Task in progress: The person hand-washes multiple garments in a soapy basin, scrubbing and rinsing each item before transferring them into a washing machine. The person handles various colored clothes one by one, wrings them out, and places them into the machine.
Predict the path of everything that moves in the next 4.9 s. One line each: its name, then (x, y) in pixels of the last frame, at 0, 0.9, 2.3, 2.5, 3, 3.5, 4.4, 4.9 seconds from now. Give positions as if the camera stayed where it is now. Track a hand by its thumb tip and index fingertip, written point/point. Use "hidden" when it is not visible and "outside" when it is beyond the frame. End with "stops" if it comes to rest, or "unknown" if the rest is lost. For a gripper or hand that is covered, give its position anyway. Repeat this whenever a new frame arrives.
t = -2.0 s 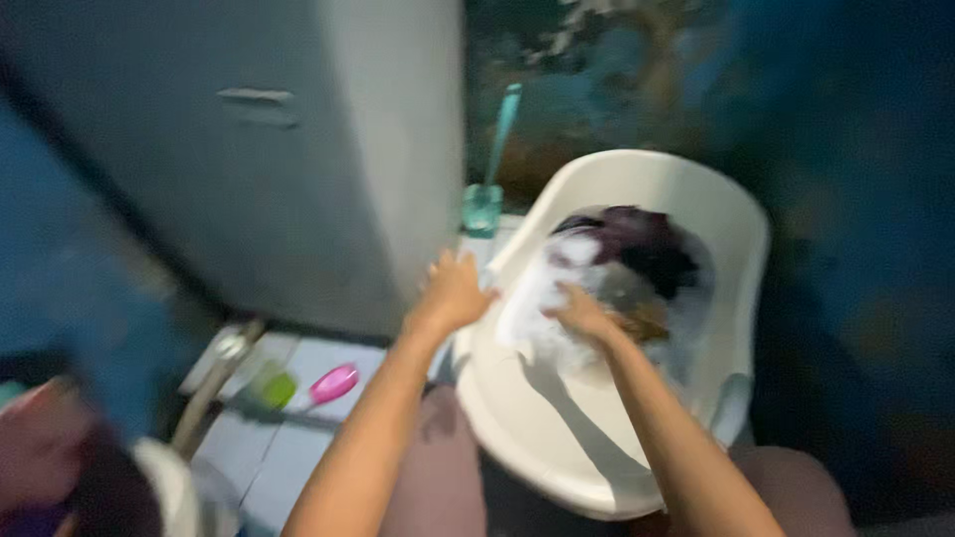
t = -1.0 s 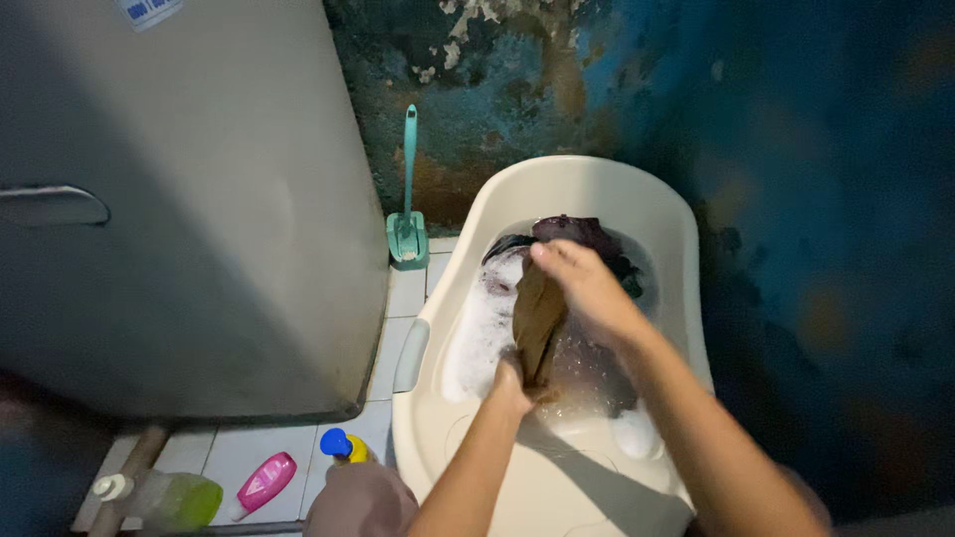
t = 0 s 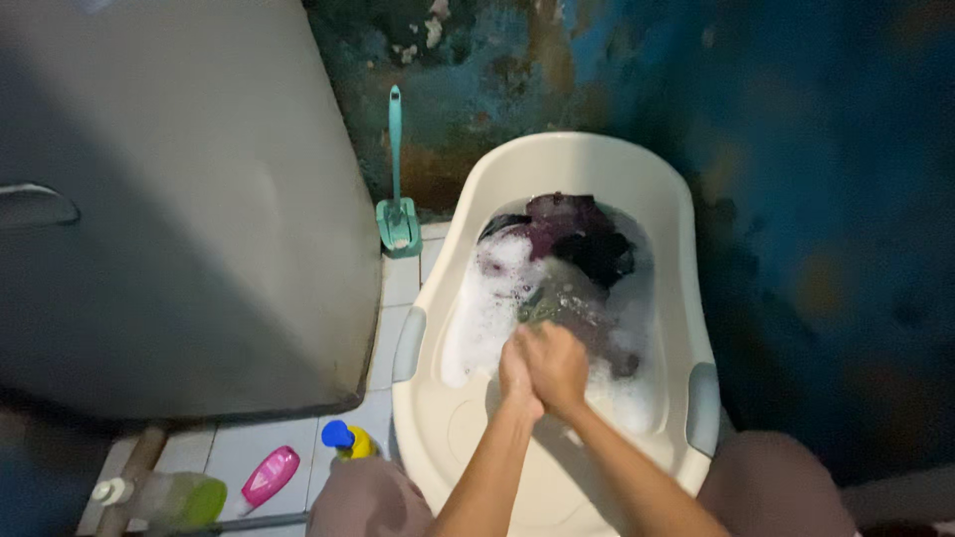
mustard yellow garment: (526, 353) (523, 339) (520, 357) (520, 372) (518, 358) (521, 382) (526, 354) (528, 360)
left hand: (516, 335)/(543, 329) (498, 318)/(498, 316) (457, 347)/(463, 347) (461, 338)/(470, 332) (429, 314)/(435, 294) (512, 389)/(480, 358) (440, 335)/(436, 333) (500, 373)/(473, 343)
right hand: (519, 337)/(528, 336) (539, 342)/(533, 330) (566, 345)/(583, 336) (581, 355)/(582, 329) (577, 375)/(579, 346) (553, 384)/(556, 377) (607, 352)/(619, 334) (558, 361)/(585, 323)

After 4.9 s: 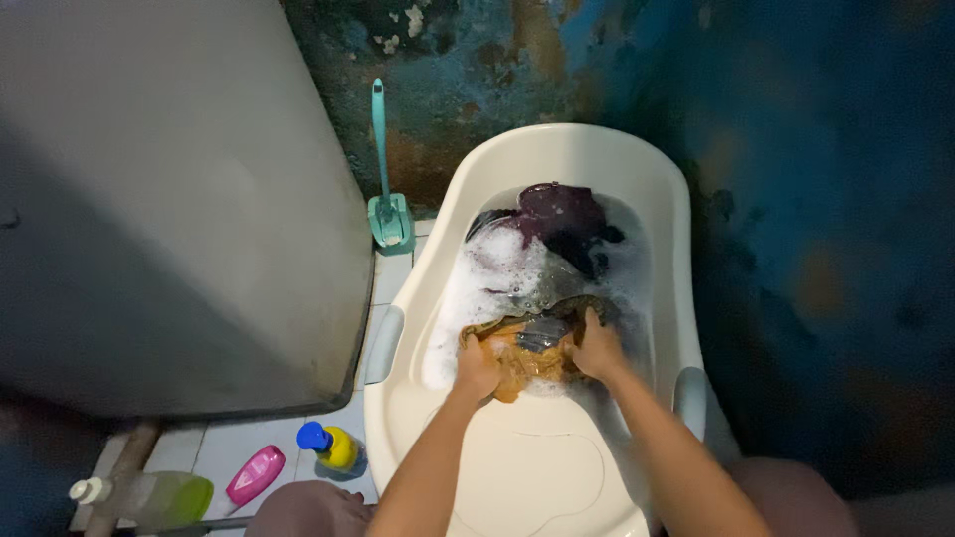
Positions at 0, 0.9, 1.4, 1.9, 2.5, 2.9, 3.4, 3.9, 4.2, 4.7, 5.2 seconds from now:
mustard yellow garment: (534, 351) (542, 336) (521, 321) (520, 372) (525, 313) (520, 313) (531, 342) (511, 322) (499, 310) (503, 327) (3, 399)
left hand: (506, 364)/(478, 333) (472, 321)/(479, 320) (454, 312)/(437, 295) (508, 386)/(495, 345) (493, 291)/(499, 268) (468, 290)/(492, 295) (508, 328)/(529, 328) (492, 326)/(495, 319) (488, 308)/(490, 311) (504, 284)/(506, 296) outside/(56, 346)
right hand: (565, 350)/(594, 311) (624, 352)/(617, 316) (602, 314)/(596, 267) (557, 374)/(545, 357) (543, 291)/(525, 281) (523, 287)/(515, 282) (511, 297)/(523, 324) (512, 306)/(519, 304) (499, 315)/(493, 330) (512, 290)/(501, 300) outside

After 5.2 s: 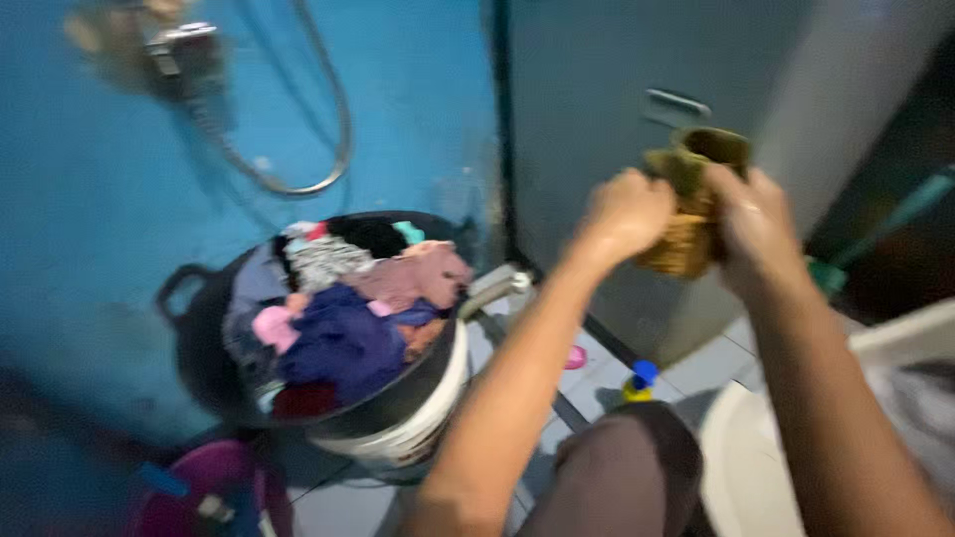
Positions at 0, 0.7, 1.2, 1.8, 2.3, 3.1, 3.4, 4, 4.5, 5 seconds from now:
mustard yellow garment: (689, 209) (228, 387) hidden hidden hidden hidden hidden hidden hidden hidden
grey-green garment: hidden hidden hidden (899, 474) outside (913, 449) (864, 465) (868, 467) (878, 453) (906, 446)
left hand: (659, 183)/(645, 205) (346, 381)/(340, 377) (760, 307)/(779, 291) (832, 476)/(824, 455) (890, 431)/(893, 414) (852, 412)/(889, 453) (847, 419)/(878, 444) (865, 411)/(887, 435) (849, 426)/(886, 452) (862, 411)/(903, 430)
right hand: (707, 166)/(698, 163) (369, 388)/(340, 383) (754, 333)/(752, 321) (943, 501)/(937, 499) outside outside (921, 418)/(911, 436) (936, 428)/(935, 438) (907, 404)/(925, 419) (953, 410)/outside

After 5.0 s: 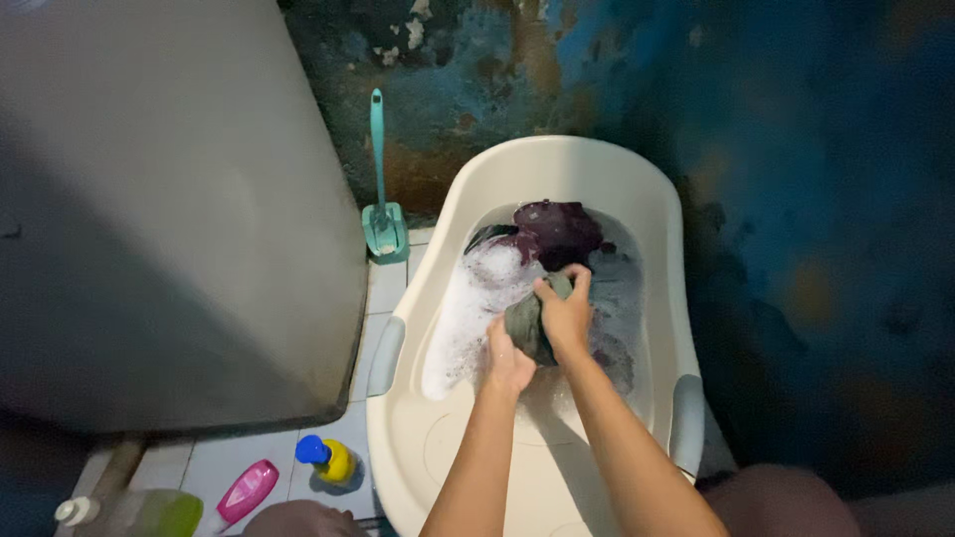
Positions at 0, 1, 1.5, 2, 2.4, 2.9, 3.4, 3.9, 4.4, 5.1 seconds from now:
grey-green garment: (533, 321) (524, 310) (531, 355) (529, 348) (510, 332) (529, 344) (511, 321) (501, 314) (512, 288) (520, 323)
left hand: (501, 310)/(527, 304) (503, 303)/(528, 301) (522, 327)/(525, 344) (515, 312)/(512, 325) (513, 388)/(498, 348) (508, 314)/(504, 306) (495, 293)/(527, 290) (497, 316)/(513, 318) (495, 284)/(525, 279) (514, 318)/(518, 295)
right hand: (530, 290)/(553, 282) (500, 301)/(526, 299) (533, 305)/(521, 317) (534, 297)/(525, 310) (527, 389)/(523, 339) (534, 332)/(543, 312) (501, 291)/(504, 298) (505, 310)/(522, 334) (492, 302)/(526, 279) (527, 289)/(510, 301)

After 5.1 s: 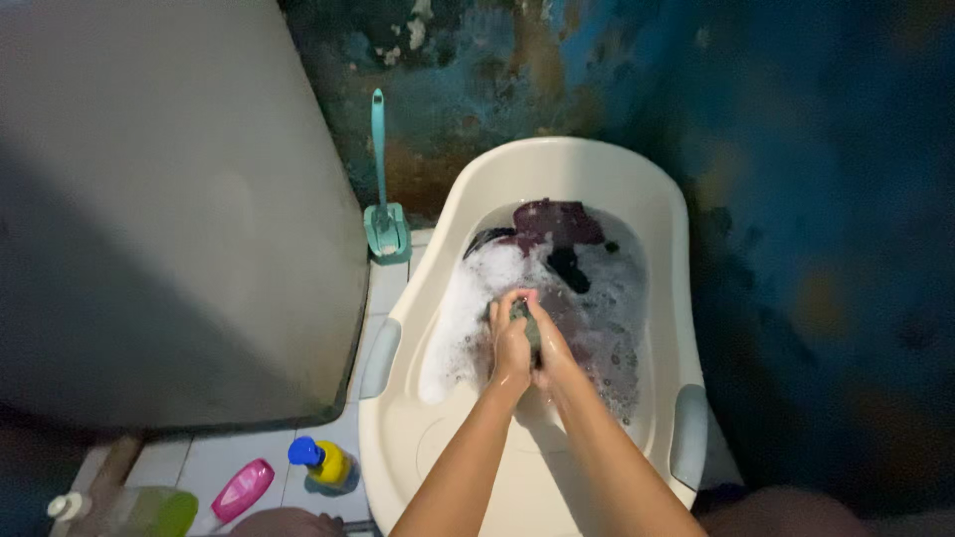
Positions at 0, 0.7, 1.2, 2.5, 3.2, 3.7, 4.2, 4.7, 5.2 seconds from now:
grey-green garment: (528, 328) (534, 340) outside outside stops
coral red garment: (567, 373) (567, 373) (567, 373) (567, 373) (540, 353) (548, 290) (523, 318) (529, 350) (531, 345)
left hand: (522, 322)/(526, 300) (510, 287)/(517, 301) outside outside (521, 384)/(519, 365) (524, 305)/(541, 296) (507, 313)/(528, 308) (516, 322)/(539, 327) (512, 311)/(536, 323)
right hand: (536, 294)/(519, 305) (539, 290)/(538, 300) outside outside (557, 377)/(564, 376) (561, 252)/(561, 263) (525, 291)/(525, 302) (535, 310)/(540, 318) (551, 313)/(541, 323)

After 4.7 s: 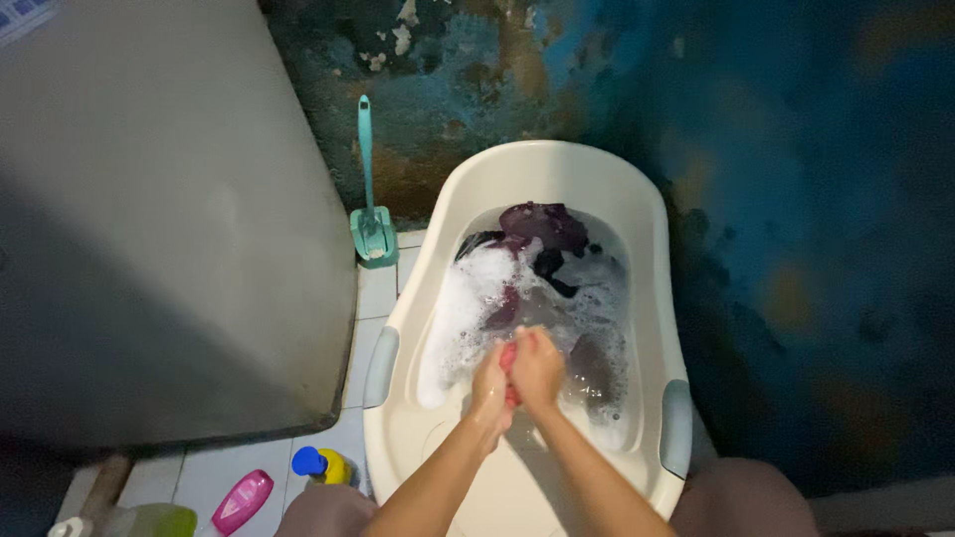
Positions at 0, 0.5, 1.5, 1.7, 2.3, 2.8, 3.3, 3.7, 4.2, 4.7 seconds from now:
coral red garment: (510, 370) (512, 365) (338, 332) outside outside hidden hidden hidden hidden hidden
dark maroon garment: (540, 228) (540, 228) (540, 228) (540, 228) (540, 228) (540, 228) (521, 298) (527, 368) (534, 360) (520, 364)
left hand: (496, 344)/(519, 348) (492, 334)/(516, 344) (340, 332)/(316, 296) outside (405, 370)/(386, 339) (502, 371)/(494, 360) (486, 331)/(505, 337) (492, 354)/(506, 349) (512, 339)/(529, 336) (507, 338)/(522, 341)
right hand: (516, 333)/(521, 340) (531, 335)/(521, 345) (376, 281)/(305, 308) outside (449, 350)/(466, 312) (491, 348)/(506, 322) (546, 234)/(525, 252) (521, 325)/(548, 308) (532, 304)/(535, 326) (499, 345)/(510, 342)

